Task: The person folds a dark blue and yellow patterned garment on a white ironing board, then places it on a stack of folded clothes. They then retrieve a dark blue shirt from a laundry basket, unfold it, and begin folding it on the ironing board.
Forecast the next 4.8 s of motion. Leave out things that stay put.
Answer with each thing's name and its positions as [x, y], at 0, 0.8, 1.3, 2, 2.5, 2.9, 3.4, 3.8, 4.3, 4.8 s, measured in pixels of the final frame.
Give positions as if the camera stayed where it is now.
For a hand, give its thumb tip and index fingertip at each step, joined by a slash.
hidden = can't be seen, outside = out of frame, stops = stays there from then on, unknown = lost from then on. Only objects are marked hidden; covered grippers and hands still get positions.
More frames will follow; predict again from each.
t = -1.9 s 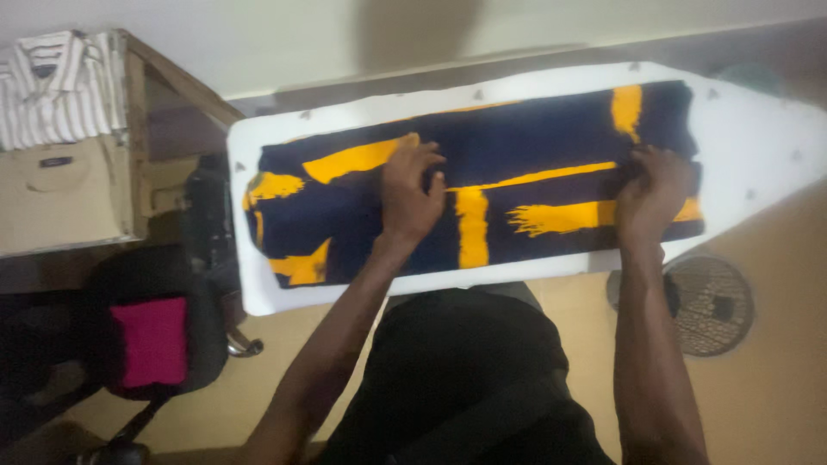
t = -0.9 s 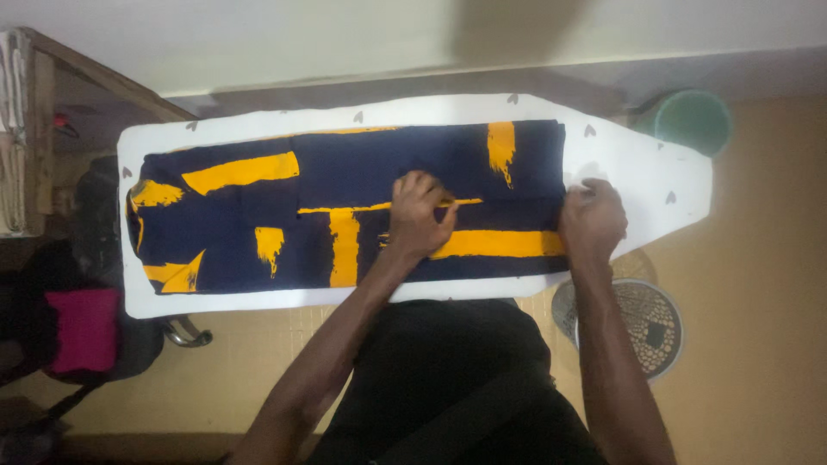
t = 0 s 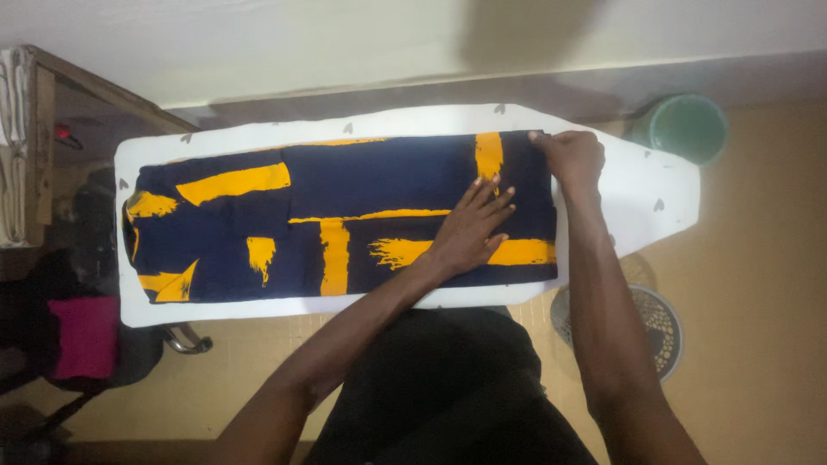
navy and yellow patterned shirt: [342, 216] [341, 218] [334, 222] [334, 220] [349, 218] [347, 209] [337, 196] [332, 205] [346, 210] [325, 209]
left hand: [506, 239]/[512, 206] [499, 236]/[510, 215] [491, 229]/[501, 213] [487, 231]/[500, 222] [456, 214]/[464, 204] [379, 195]/[379, 183] [331, 181]/[321, 163] [327, 217]/[314, 223] [334, 267]/[312, 254] [310, 196]/[286, 181]
right hand: [533, 140]/[547, 147] [538, 156]/[573, 147] [515, 185]/[537, 193] [509, 189]/[511, 189] [497, 180]/[500, 168] [411, 171]/[425, 153] [351, 192]/[345, 176] [368, 238]/[372, 238] [358, 217]/[350, 204] [326, 145]/[323, 136]

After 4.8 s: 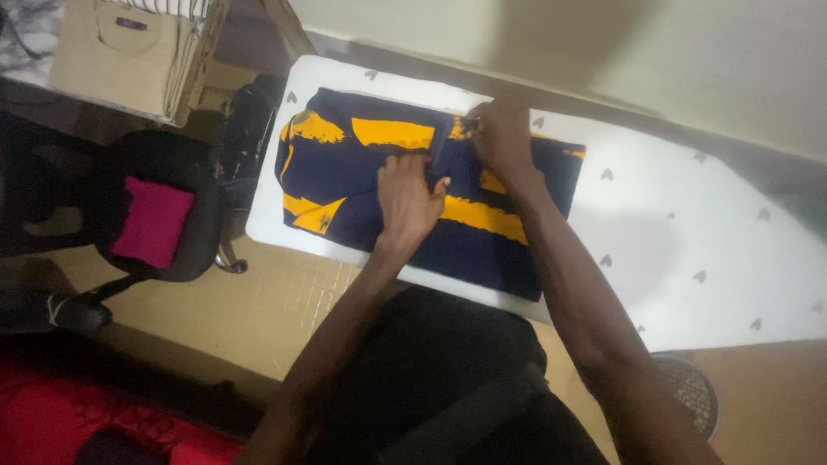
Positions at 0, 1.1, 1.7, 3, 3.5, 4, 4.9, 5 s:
navy and yellow patterned shirt: [432, 191] [453, 199] [437, 195] [408, 205] [403, 202] [428, 200] [364, 228] [358, 225]
left hand: [444, 184]/[425, 162] [524, 205]/[500, 155] [466, 189]/[471, 173] [363, 179]/[353, 154] [388, 228]/[382, 199] [388, 226]/[382, 191] [372, 203]/[369, 179] [372, 206]/[365, 178]
right hand: [468, 133]/[468, 123] [571, 209]/[573, 207] [533, 210]/[534, 184] [453, 229]/[481, 206] [447, 211]/[464, 209] [461, 195]/[470, 176] [462, 224]/[470, 208] [481, 216]/[483, 200]

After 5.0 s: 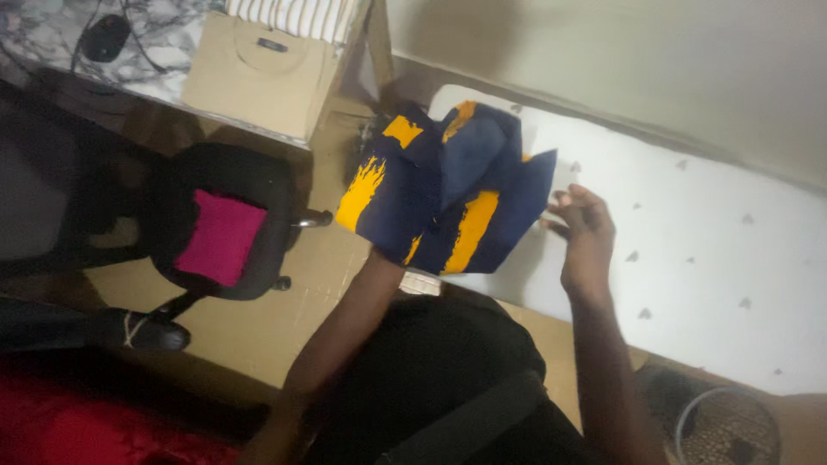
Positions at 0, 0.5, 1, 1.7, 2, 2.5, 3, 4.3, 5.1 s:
navy and yellow patterned shirt: [446, 194] [501, 198] [508, 201] [494, 208] [498, 199] [507, 181] [519, 174] [502, 186] [470, 157]
left hand: [463, 176]/[459, 148] [448, 169]/[456, 149] [449, 174]/[443, 159] [443, 148]/[438, 142] [438, 169]/[413, 172] [438, 196]/[426, 197] [473, 129]/[463, 112] [459, 162]/[454, 150] [395, 138]/[404, 129]
right hand: [564, 201]/[565, 186] [564, 208]/[580, 178] [581, 208]/[604, 192] [579, 211]/[603, 194] [552, 245]/[614, 220] [552, 248]/[603, 228] [594, 181]/[612, 163] [548, 195]/[560, 186] [540, 159]/[548, 134]

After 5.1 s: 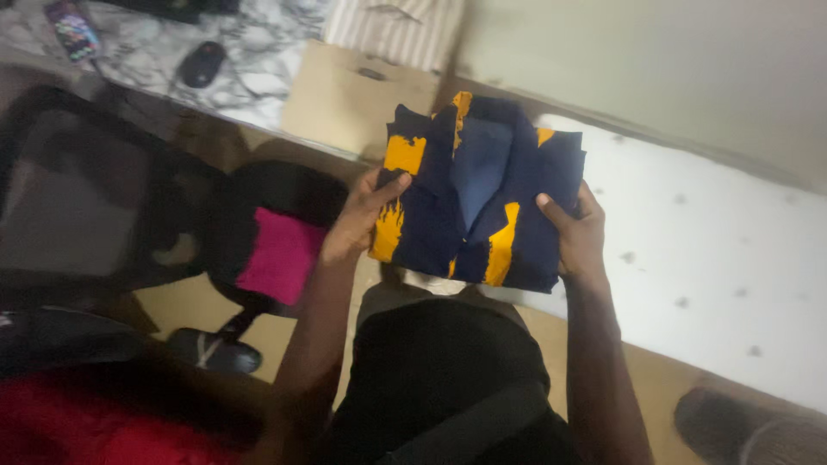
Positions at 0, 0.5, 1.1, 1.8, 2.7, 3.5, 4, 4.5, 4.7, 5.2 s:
navy and yellow patterned shirt: [476, 196] [455, 184] [448, 176] [444, 119] [436, 58] [446, 94] [522, 233] [591, 300] [611, 313] [671, 219]
left hand: [408, 181]/[416, 173] [378, 156]/[389, 134] [371, 149]/[379, 131] [360, 91]/[369, 63] [362, 22]/[364, 16] [366, 60]/[366, 36] [466, 190]/[475, 167] [546, 254]/[550, 232] [561, 270]/[566, 247] [639, 172]/[652, 153]
right hand: [539, 197]/[547, 175] [519, 200]/[526, 175] [516, 187]/[521, 165] [517, 137]/[526, 111] [501, 68]/[509, 46] [518, 118]/[541, 90] [586, 263]/[603, 241] [653, 327]/[666, 307] [675, 349]/[690, 328] [715, 264]/[737, 251]

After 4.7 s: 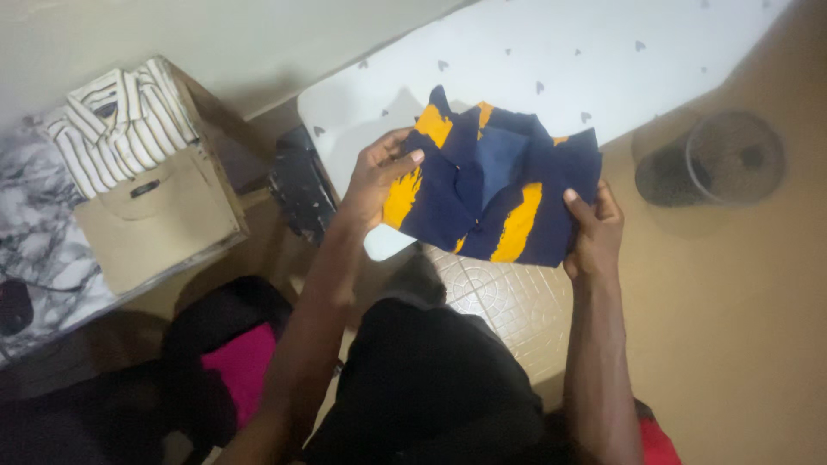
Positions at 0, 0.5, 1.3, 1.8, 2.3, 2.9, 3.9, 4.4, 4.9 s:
navy and yellow patterned shirt: [491, 183] [528, 66] [586, 5] [587, 23] [595, 10] [577, 38] [593, 44] [566, 55] [551, 61]
left hand: [421, 156]/[425, 134] [471, 26]/[480, 2] outside [547, 50]/[534, 67] [531, 50]/[505, 42] [449, 51]/[443, 64] [445, 83]/[440, 85] [538, 46]/[514, 33] [517, 53]/[514, 42]
right hand: [566, 195]/[575, 168] [589, 97]/[608, 75] [618, 73]/[621, 83] [649, 29]/[672, 23] outside [490, 100]/[471, 75] [576, 74]/[579, 72] [573, 93]/[589, 56] [574, 92]/[581, 62]

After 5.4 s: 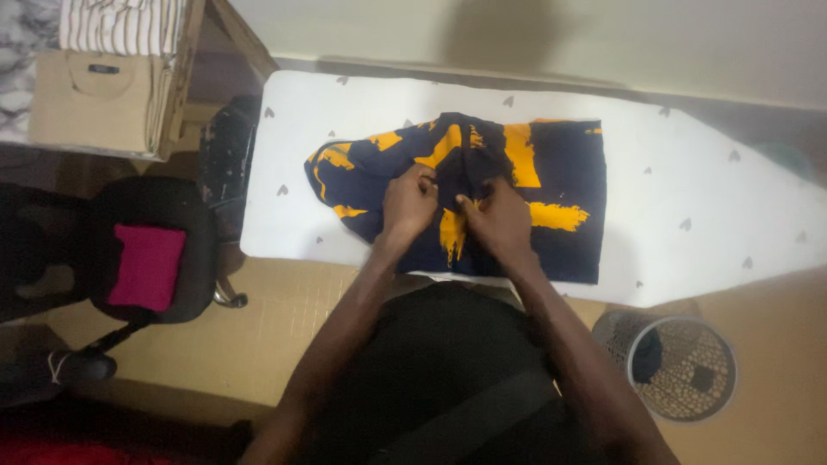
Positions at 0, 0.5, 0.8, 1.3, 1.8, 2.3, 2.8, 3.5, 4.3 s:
navy and yellow patterned shirt: [465, 196] [458, 195] [453, 191] [506, 201] [523, 197] [503, 191] [542, 205] [554, 238] [533, 236]
left hand: [435, 186]/[433, 174] [428, 188]/[427, 175] [418, 181]/[420, 167] [439, 173]/[440, 148] [539, 231]/[549, 196] [491, 145]/[493, 127] [389, 146]/[393, 120] [385, 148]/[378, 147] [398, 293]/[405, 263]
right hand: [462, 199]/[489, 184] [469, 190]/[480, 178] [529, 183]/[530, 182] [714, 203]/[715, 195] [744, 225]/[745, 221] [737, 155]/[760, 161] [759, 170]/[773, 153] [490, 178]/[493, 162] [464, 287]/[445, 258]

